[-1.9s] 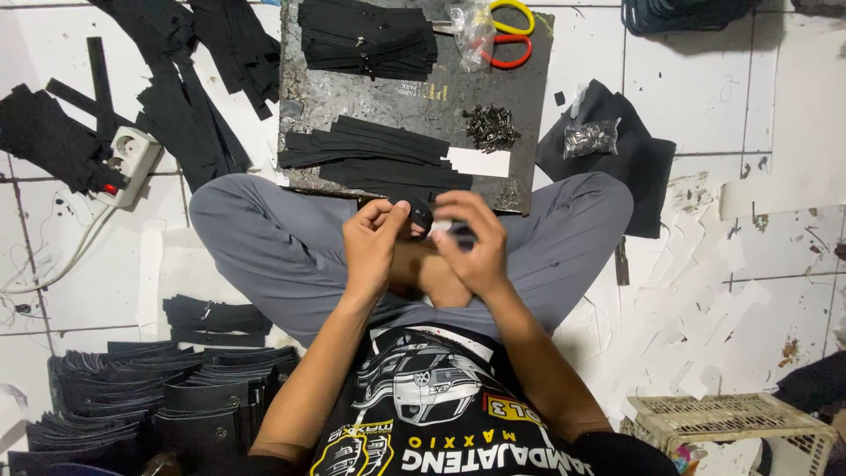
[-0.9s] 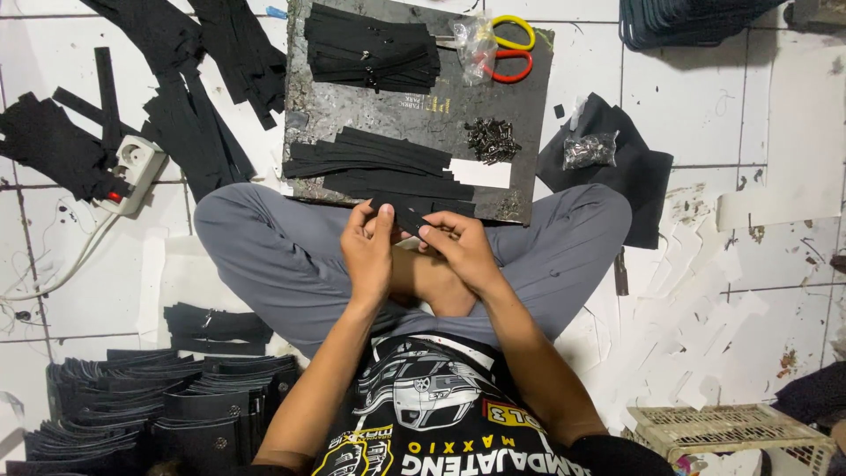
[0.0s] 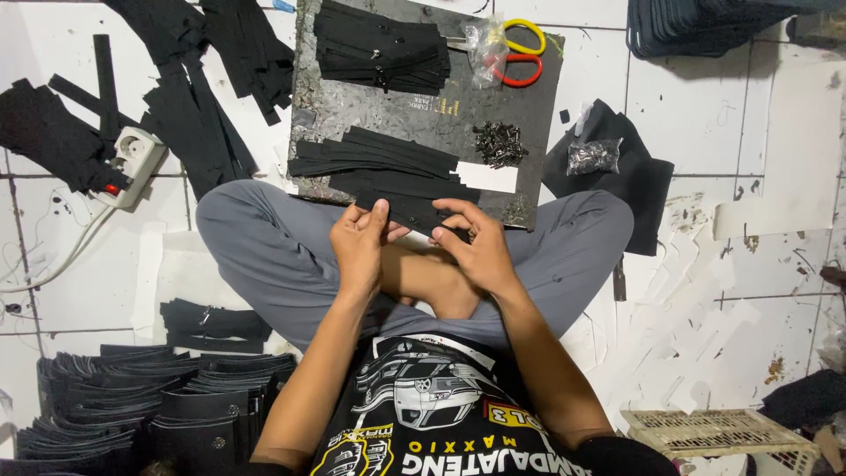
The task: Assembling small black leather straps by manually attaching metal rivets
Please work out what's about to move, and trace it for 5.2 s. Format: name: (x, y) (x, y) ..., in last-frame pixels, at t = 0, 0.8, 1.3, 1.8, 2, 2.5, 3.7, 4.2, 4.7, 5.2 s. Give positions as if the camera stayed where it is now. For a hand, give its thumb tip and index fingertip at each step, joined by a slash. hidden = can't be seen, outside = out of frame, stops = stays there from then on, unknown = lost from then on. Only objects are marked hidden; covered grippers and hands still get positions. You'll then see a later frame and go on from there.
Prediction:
black strap: (412, 216) (422, 229) (432, 219) (417, 179) (408, 110) (392, 87) hidden hidden hidden hidden
black strap: hidden hidden hidden hidden hidden hidden (423, 206) (437, 236) (443, 241) (450, 231)
left hand: (379, 204)/(381, 210) (387, 236)/(387, 240) (379, 216)/(399, 243) (367, 179)/(373, 168) (355, 114)/(355, 98) (338, 153)/(338, 137) (411, 211)/(413, 211) (434, 237)/(434, 230) (440, 237)/(442, 242) (436, 220)/(442, 219)
right hand: (436, 235)/(433, 205) (464, 234)/(460, 236) (471, 221)/(471, 226) (471, 176)/(472, 162) (465, 122)/(468, 103) (438, 165)/(439, 152) (442, 236)/(446, 223) (442, 241)/(442, 229) (445, 243)/(444, 231) (468, 227)/(467, 221)

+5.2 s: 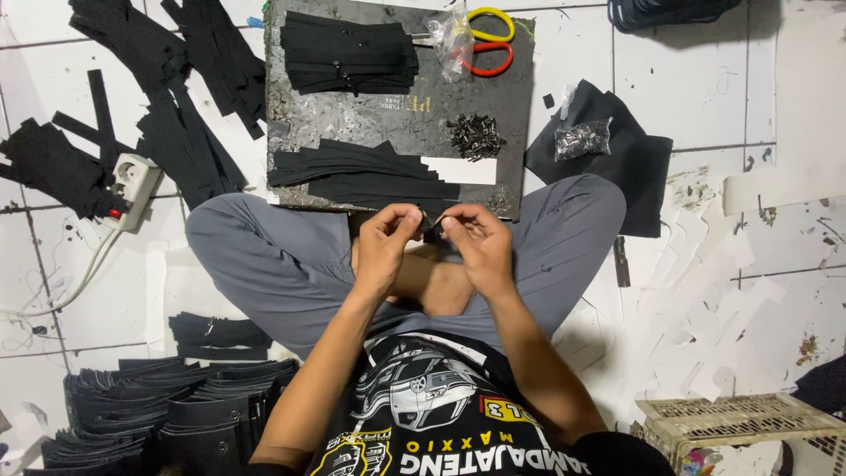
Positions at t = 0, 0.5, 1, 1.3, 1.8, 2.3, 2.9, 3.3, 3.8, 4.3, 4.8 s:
black strap: (431, 226) (437, 219) (434, 214) (431, 212) (428, 207) (419, 207) (413, 210) (411, 214) (421, 214) (442, 221) (443, 226)
small metal rivet: hidden hidden hidden (479, 150) (475, 174) (441, 195) (439, 202) (443, 209) (443, 214) (456, 216) (454, 224)
left hand: (416, 217)/(423, 214) (438, 229)/(438, 223) (424, 219)/(426, 215) (417, 214)/(418, 209) (405, 208)/(407, 203) (411, 210)/(413, 205) (402, 215)/(406, 210) (401, 221)/(404, 215) (414, 224)/(420, 221) (437, 225)/(435, 224) (439, 230)/(440, 226)
right hand: (448, 221)/(446, 214) (445, 222)/(454, 199) (483, 160)/(488, 145) (478, 157)/(481, 148) (485, 176)/(471, 168) (459, 196)/(443, 188) (446, 210)/(441, 194) (451, 210)/(445, 202) (452, 219)/(449, 206) (462, 219)/(460, 209) (457, 228)/(458, 219)

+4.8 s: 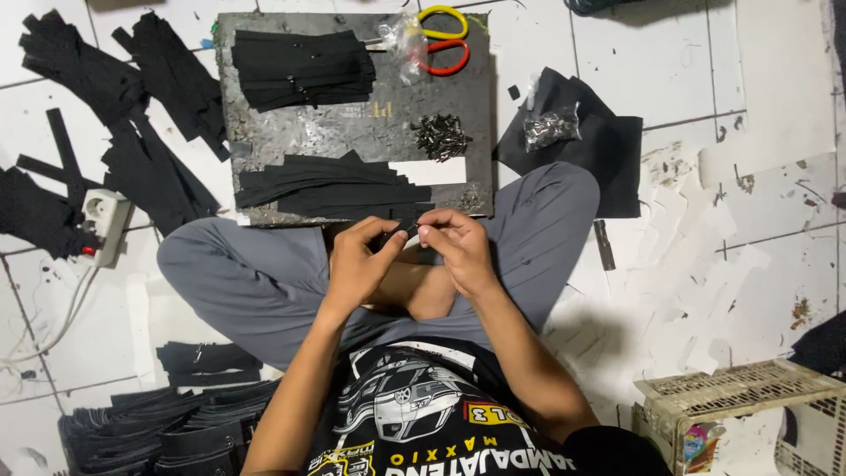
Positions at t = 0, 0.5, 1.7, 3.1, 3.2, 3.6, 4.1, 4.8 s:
small metal rivet: (418, 227) (407, 230) (405, 232) (400, 225) (399, 223) (393, 216) hidden hidden
right hand: (421, 231)/(422, 221) (414, 234)/(415, 224) (410, 237)/(411, 223) (407, 229)/(403, 219) (406, 225)/(402, 217) (399, 222)/(396, 206) (397, 226)/(398, 222) (398, 225)/(397, 220)

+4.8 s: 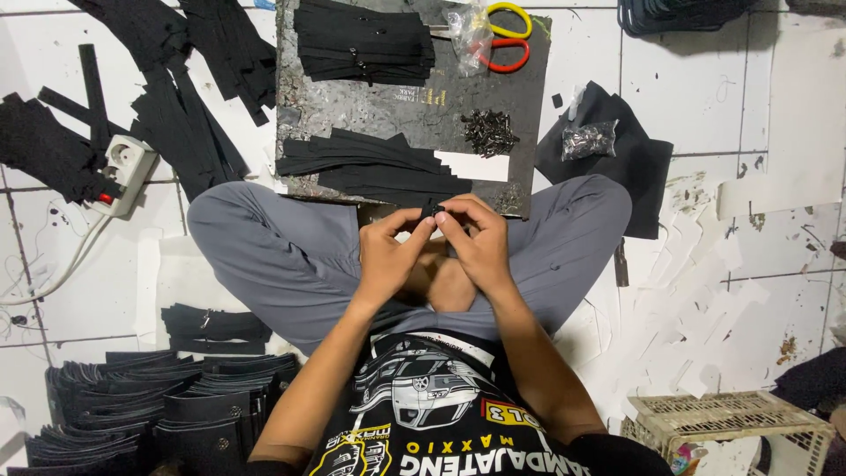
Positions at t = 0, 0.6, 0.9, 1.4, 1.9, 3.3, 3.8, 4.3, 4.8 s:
black strap: (432, 212) (433, 218) (432, 217) (434, 218) (432, 218) (436, 217) (435, 236) (419, 227) (415, 221)
left hand: (429, 222)/(433, 216) (432, 226)/(437, 225) (429, 225)/(435, 219) (431, 227)/(438, 225) (431, 225)/(436, 224) (434, 226)/(439, 223) (398, 206)/(401, 209) (405, 218)/(406, 221) (399, 214)/(403, 210)
right hand: (439, 216)/(438, 210) (439, 217)/(436, 215) (436, 218)/(433, 212) (437, 219)/(436, 215) (435, 219)/(435, 213) (433, 223)/(434, 219) (428, 244)/(426, 236) (424, 245)/(424, 237) (431, 238)/(421, 210)

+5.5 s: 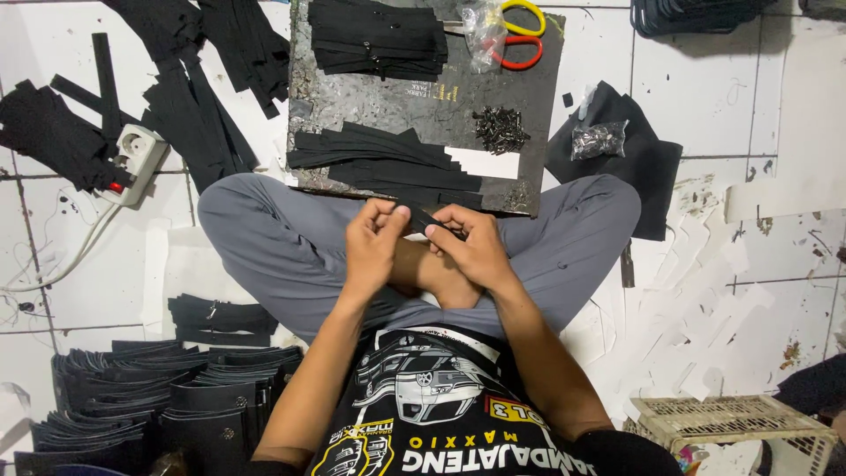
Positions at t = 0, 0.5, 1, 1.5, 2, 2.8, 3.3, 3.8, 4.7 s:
black strap: (420, 219) (416, 217) (413, 218) (414, 216) (411, 207) (388, 69) (389, 76) (386, 74) hidden
left hand: (402, 212)/(403, 211) (413, 214)/(407, 208) (395, 208)/(392, 207) (402, 210)/(399, 206) (372, 199)/(377, 207) (328, 72)/(283, 45) (375, 123)/(381, 88) (348, 143)/(349, 118) (406, 195)/(411, 184)
right hand: (431, 231)/(426, 231) (441, 230)/(432, 204) (449, 232)/(437, 205) (426, 226)/(420, 221) (454, 219)/(451, 195) (456, 74)/(479, 36) (423, 97)/(417, 80) (450, 147)/(448, 141) (424, 193)/(423, 185)

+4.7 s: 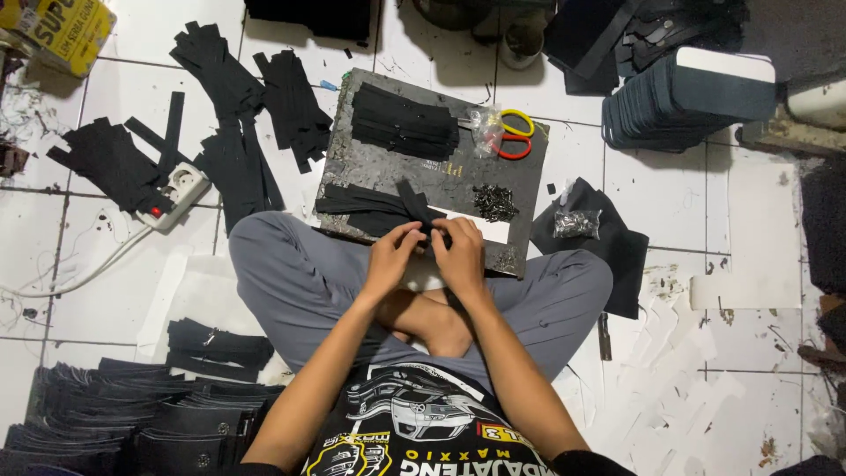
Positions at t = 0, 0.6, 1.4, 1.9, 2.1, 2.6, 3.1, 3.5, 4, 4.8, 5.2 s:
black strap: (416, 212) (434, 248) (444, 267) (448, 268) (452, 266) (458, 271) (447, 254) (448, 251) (449, 252) (447, 250) (437, 252)
small metal rivet: hidden hidden hidden hidden hidden hidden hidden (483, 212) (488, 236) (465, 252) (461, 256)
left hand: (417, 234)/(422, 227) (432, 248)/(430, 242) (443, 259)/(444, 254) (446, 259)/(450, 262) (446, 260)/(451, 257) (455, 268)/(454, 263) (439, 258)/(440, 255) stops
right hand: (433, 234)/(433, 226) (441, 277)/(440, 265) (446, 265)/(448, 255) (456, 264)/(453, 259) (461, 260)/(459, 256) (459, 261)/(459, 259) (490, 226)/(491, 217) (484, 215)/(485, 213) (495, 236)/(486, 229) (471, 255)/(464, 247) (468, 260)/(464, 249)

